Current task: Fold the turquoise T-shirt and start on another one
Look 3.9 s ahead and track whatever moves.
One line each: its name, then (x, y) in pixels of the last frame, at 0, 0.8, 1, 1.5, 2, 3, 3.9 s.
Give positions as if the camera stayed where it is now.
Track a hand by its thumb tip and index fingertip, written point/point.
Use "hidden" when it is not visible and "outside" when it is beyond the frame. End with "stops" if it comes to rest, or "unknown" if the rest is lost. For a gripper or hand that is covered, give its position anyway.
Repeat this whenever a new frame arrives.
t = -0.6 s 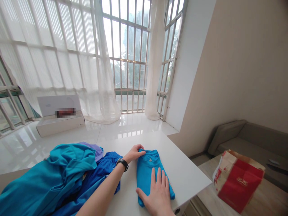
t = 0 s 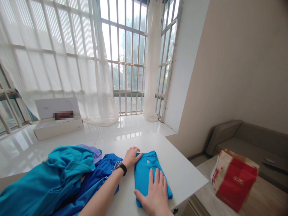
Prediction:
folded turquoise T-shirt with small logo: (151, 176) (151, 173) (151, 172) (155, 157) (157, 157) (159, 142) (158, 143)
turquoise T-shirt with large white print: (52, 179) (52, 179) (52, 179) (52, 179) (52, 179) (52, 179) (125, 176)
left hand: (141, 154)/(141, 152) (144, 196)/(143, 174) (146, 199)/(142, 170) (154, 176)/(148, 155) (145, 200)/(144, 176) (143, 199)/(141, 176) (122, 151)/(125, 150)
right hand: (137, 190)/(152, 170) (147, 186)/(160, 168) (147, 186)/(160, 168) (153, 167)/(162, 153) (155, 172)/(164, 160) (159, 150)/(165, 142) (134, 149)/(132, 152)

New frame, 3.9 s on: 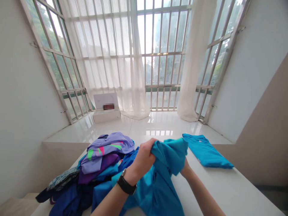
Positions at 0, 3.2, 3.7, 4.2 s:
turquoise T-shirt with large white print: (158, 177) outside outside (182, 204)
left hand: (155, 149)/(160, 149) (166, 197)/(159, 204) (97, 160)/(104, 160) (66, 195)/(68, 194)

